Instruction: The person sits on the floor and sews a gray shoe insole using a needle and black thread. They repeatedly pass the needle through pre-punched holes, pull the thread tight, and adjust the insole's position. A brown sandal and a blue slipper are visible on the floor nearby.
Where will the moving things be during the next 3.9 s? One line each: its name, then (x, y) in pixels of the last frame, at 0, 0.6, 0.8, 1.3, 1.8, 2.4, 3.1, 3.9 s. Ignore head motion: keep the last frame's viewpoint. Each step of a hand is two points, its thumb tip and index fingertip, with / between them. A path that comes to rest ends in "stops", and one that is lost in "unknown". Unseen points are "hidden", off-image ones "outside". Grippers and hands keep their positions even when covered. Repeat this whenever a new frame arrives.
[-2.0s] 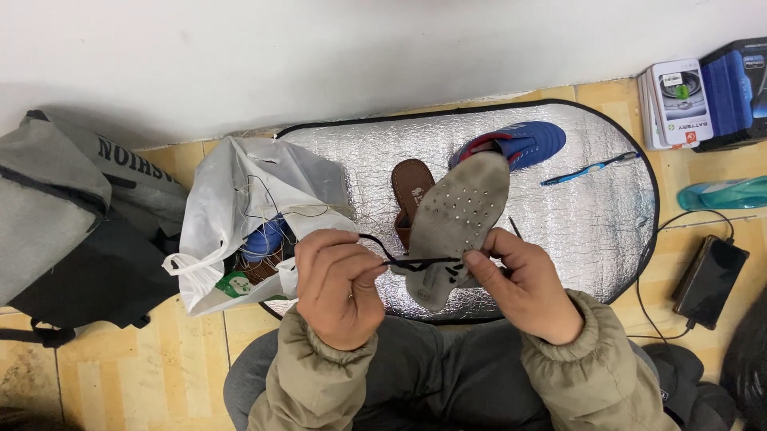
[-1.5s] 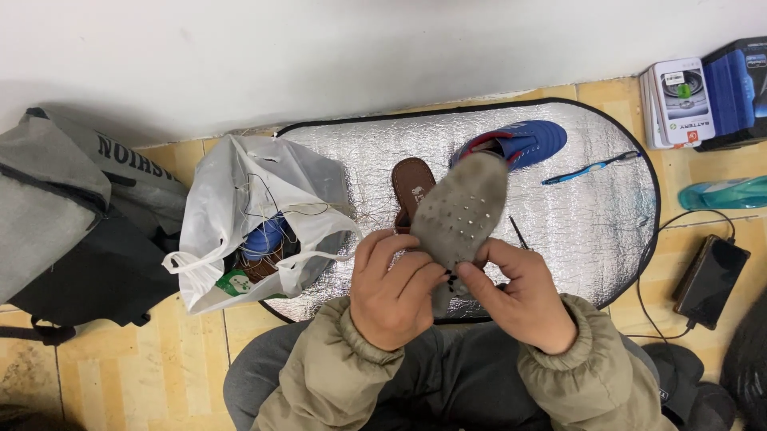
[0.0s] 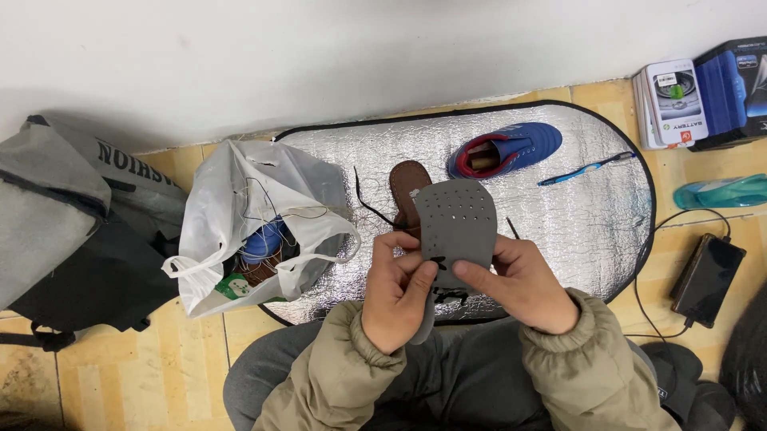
gray perforated insoles laced together: (451, 245) (451, 245) (450, 255) (455, 247) (462, 238) (475, 244) (470, 231) (474, 229)
black lace: (383, 219) (438, 266) (440, 268) (441, 265) (438, 264) (431, 257) (376, 256) (380, 318)
left hand: (424, 265)/(416, 247) (432, 263)/(436, 257) (428, 264)/(433, 263) (430, 264)/(436, 263) (431, 277)/(427, 284) (418, 284)/(411, 287) (290, 271)/(314, 290) (292, 394)/(299, 419)
right hand: (467, 269)/(456, 259) (465, 265)/(452, 260) (465, 257)/(452, 258) (463, 260)/(455, 268) (468, 260)/(464, 270) (482, 253)/(474, 246) (474, 240)/(470, 253) (482, 238)/(477, 228)

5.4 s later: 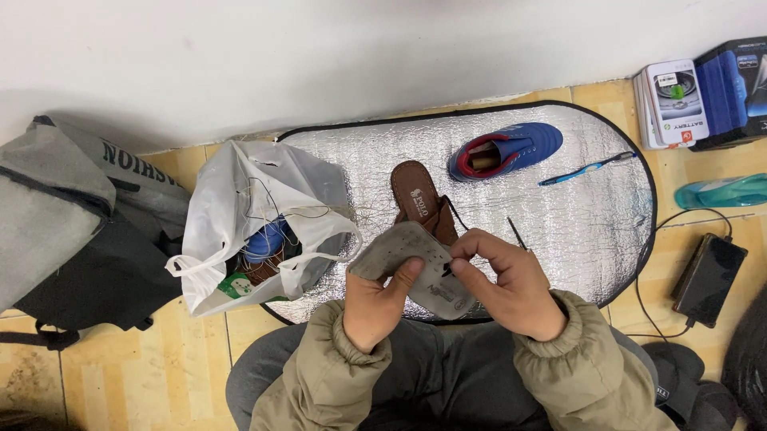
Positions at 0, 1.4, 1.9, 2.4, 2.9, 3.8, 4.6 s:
gray perforated insoles laced together: (415, 266) (424, 233) (435, 221) (450, 223) (445, 231) (442, 231) (426, 235)
black lace: (451, 263) (440, 261) (442, 261) (442, 263) (440, 266) (444, 284) (440, 279)
left hand: (418, 255)/(420, 246) (430, 256)/(434, 251) (435, 263)/(440, 257) (438, 264)/(437, 265) (436, 272)/(430, 277) (428, 293)/(432, 311) (431, 293)/(429, 293)
right hand: (459, 262)/(449, 267) (448, 258)/(444, 269) (453, 253)/(448, 273) (455, 253)/(456, 273) (457, 253)/(462, 274) stops

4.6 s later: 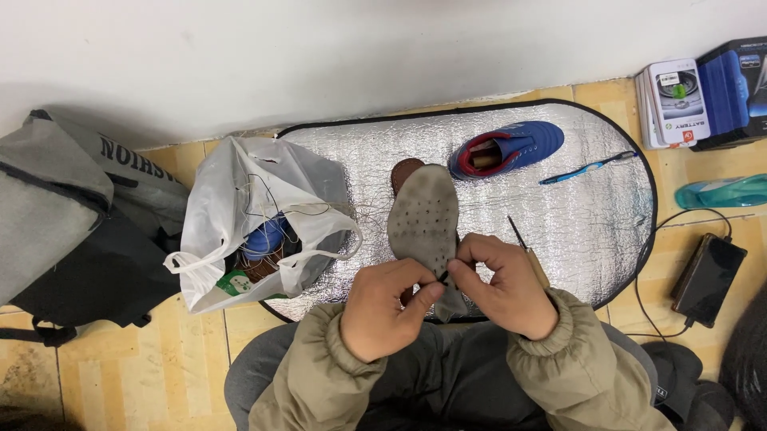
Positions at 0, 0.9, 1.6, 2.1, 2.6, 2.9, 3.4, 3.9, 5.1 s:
gray perforated insoles laced together: (427, 235) (433, 229) (484, 204) (450, 214) (427, 255) (442, 250) (426, 241) (418, 236) (424, 239)
black lace: (441, 279) (428, 275) (379, 255) (425, 265) (412, 219) (390, 244) (402, 233) (401, 225) (447, 256)
left hand: (432, 293)/(430, 293) (441, 285)/(433, 266) (307, 294)/(306, 299) (456, 265)/(400, 213) (439, 292)/(431, 283) (386, 243)/(384, 263) (438, 278)/(439, 271) (433, 269)/(439, 268) (437, 264)/(426, 289)
right hand: (457, 269)/(462, 275) (451, 254)/(457, 275) (497, 219)/(494, 235) (470, 252)/(465, 258) (473, 265)/(458, 261) (467, 262)/(475, 241) (450, 264)/(455, 253) (447, 258)/(446, 250) (458, 269)/(460, 270)

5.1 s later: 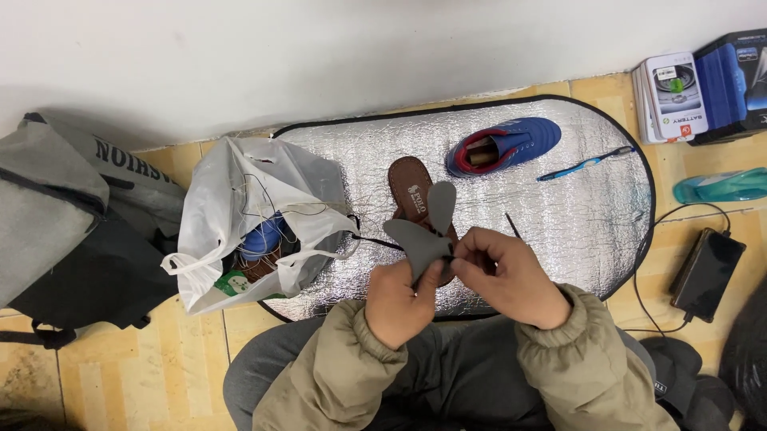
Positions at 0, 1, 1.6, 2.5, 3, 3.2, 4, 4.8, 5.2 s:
gray perforated insoles laced together: (424, 237) (414, 237) (419, 242) (414, 237) (416, 241) (412, 234) (409, 243) (397, 239) (391, 234)
black lace: (447, 254) (444, 249) (447, 256) (464, 268) (450, 287) (470, 272) (445, 283) (437, 275) (434, 270)
left hand: (437, 262)/(426, 287) (430, 261)/(435, 270) (429, 265)/(437, 277) (424, 257)/(433, 269) (425, 260)/(434, 271) (421, 256)/(429, 268) (431, 271)/(438, 257) (422, 266)/(435, 245) (417, 263)/(430, 242)
right hand: (458, 267)/(460, 268) (450, 259)/(451, 250) (459, 255)/(451, 255) (464, 257)/(463, 248) (465, 253)/(452, 259) (488, 255)/(478, 261) (459, 287)/(462, 280) (447, 294)/(454, 302) (445, 298)/(452, 306)

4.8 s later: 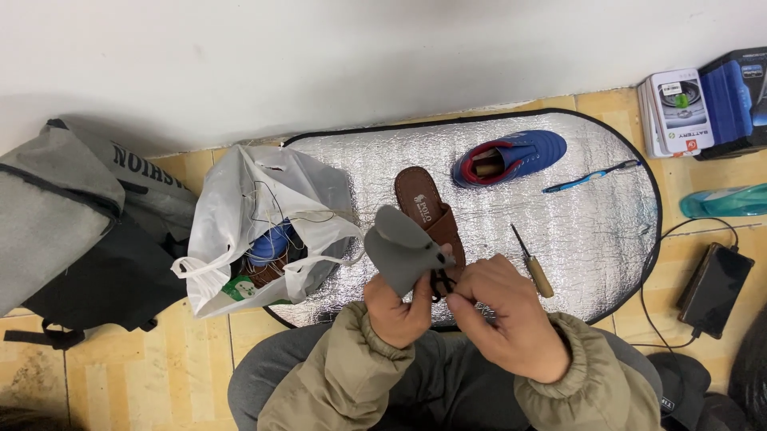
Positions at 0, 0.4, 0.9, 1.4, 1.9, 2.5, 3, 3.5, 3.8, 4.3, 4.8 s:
gray perforated insoles laced together: (403, 247) (398, 242) (390, 238) (407, 240) (437, 284) (486, 239) (467, 260) (472, 250) (480, 252) (495, 250) (483, 260)
black lace: (442, 283) (440, 278) (454, 279) (434, 256) (461, 287) (498, 292) (465, 311) (462, 293) (468, 298) (465, 289) (459, 299)
left hand: (427, 273)/(440, 253) (423, 271)/(436, 250) (410, 255)/(419, 240) (423, 265)/(429, 263) (413, 267)/(437, 266) (445, 273)/(437, 260) (423, 261)/(425, 264) (416, 266)/(421, 266) (429, 261)/(430, 249) (441, 269)/(438, 269) (440, 278)/(435, 276)
right hand: (452, 302)/(459, 310) (451, 306)/(457, 313) (484, 327)/(511, 337) (479, 277)/(471, 255) (477, 298)/(434, 253) (490, 258)/(482, 238) (456, 269)/(448, 259) (439, 259)/(453, 246) (448, 258)/(457, 245) (458, 256)/(465, 238) (502, 307)/(503, 284)

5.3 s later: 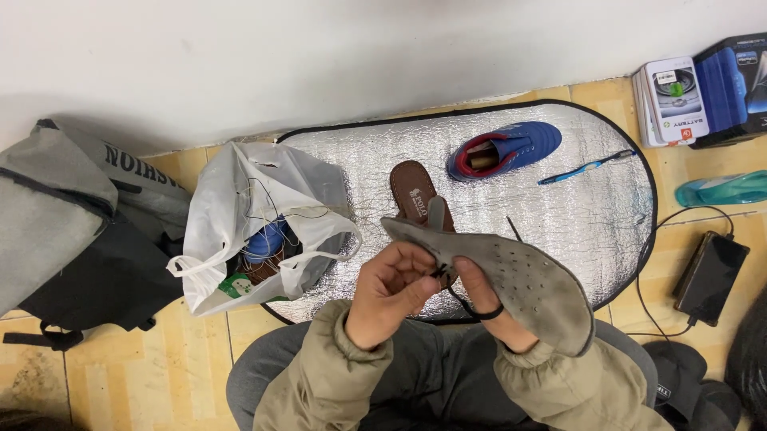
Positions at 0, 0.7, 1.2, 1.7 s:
gray perforated insoles laced together: (494, 271) (494, 267) (496, 252) (513, 215)
black lace: (458, 297) (465, 301) (440, 271) (441, 271)
left hand: (429, 287)/(428, 265) (441, 283)/(438, 283) (425, 285)/(427, 299) (413, 328)/(406, 337)
right hand: (459, 261)/(466, 251) (457, 261)/(459, 244) (468, 251)/(472, 232) (491, 223)/(491, 211)

